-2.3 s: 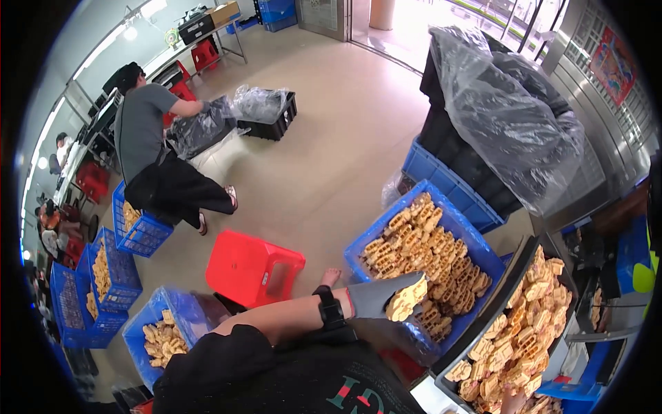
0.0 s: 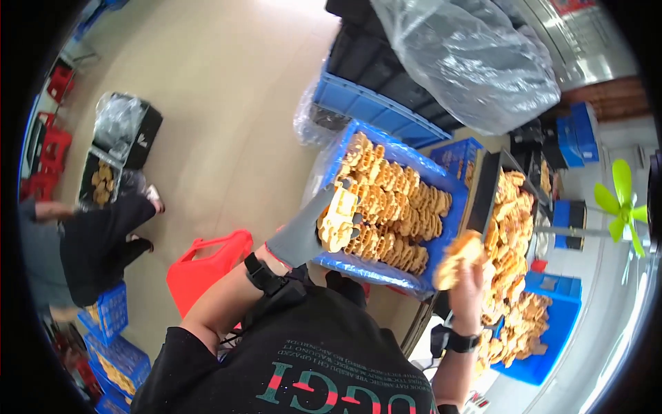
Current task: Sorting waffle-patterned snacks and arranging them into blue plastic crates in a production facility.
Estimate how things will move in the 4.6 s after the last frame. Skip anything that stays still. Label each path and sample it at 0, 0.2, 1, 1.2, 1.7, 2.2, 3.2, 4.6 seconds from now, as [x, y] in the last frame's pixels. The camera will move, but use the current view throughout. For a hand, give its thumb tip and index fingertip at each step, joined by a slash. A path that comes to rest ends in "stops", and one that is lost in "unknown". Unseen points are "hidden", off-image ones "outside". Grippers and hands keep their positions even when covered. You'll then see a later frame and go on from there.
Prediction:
bunch of tan waffle-patterned pieces: [337, 219] [345, 225] [331, 219] [329, 220] [324, 275] [363, 294] [367, 248] [335, 227]
tan waffle-patterned piece: [458, 259] [388, 250] [354, 215] [344, 222] [318, 289] [358, 306] hidden hidden
left hand: [328, 191]/[350, 188] [337, 193]/[361, 193] [334, 183]/[360, 186] [325, 191]/[351, 194] [317, 269]/[346, 255] [367, 288]/[374, 267] [369, 248]/[366, 233] [323, 233]/[322, 206]
right hand: [468, 264]/[473, 248] [388, 255]/[400, 217] [353, 234]/[375, 223] [346, 254]/[356, 231] [477, 254]/[486, 247] [497, 268]/[505, 267] [373, 266]/[379, 256] [328, 232]/[341, 230]

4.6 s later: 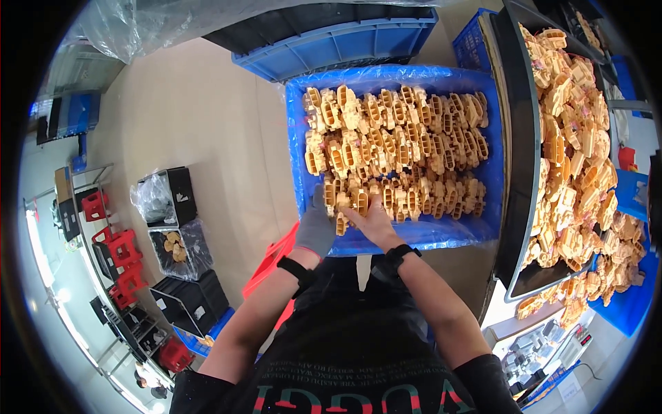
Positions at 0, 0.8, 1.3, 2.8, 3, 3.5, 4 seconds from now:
red plastic stool: hidden hidden hidden [302, 314] [301, 320] [283, 317] [276, 321]
left hand: [333, 217]/[320, 188] [332, 218]/[329, 189] [333, 221]/[338, 190] [360, 286]/[368, 276] [352, 284]/[365, 273] [328, 272]/[341, 265] [274, 264]/[288, 260]
right hand: [341, 211]/[364, 197] [338, 207]/[366, 191] [343, 212]/[370, 193] [319, 314]/[312, 314] [321, 315]/[316, 313] [258, 287]/[255, 284] [195, 265]/[192, 257]

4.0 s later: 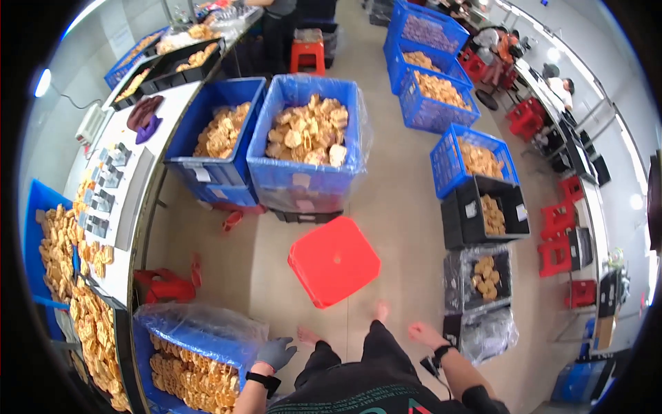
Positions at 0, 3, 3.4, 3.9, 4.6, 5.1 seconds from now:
left hand: [295, 346]/[289, 337] [342, 62]/[338, 66] [342, 31]/[340, 35] [347, 38]/[346, 43] [343, 33]/[342, 39] [329, 26]/[326, 30]
right hand: [410, 331]/[411, 337] [395, 38]/[395, 41] [386, 21]/[385, 21] outside outside outside

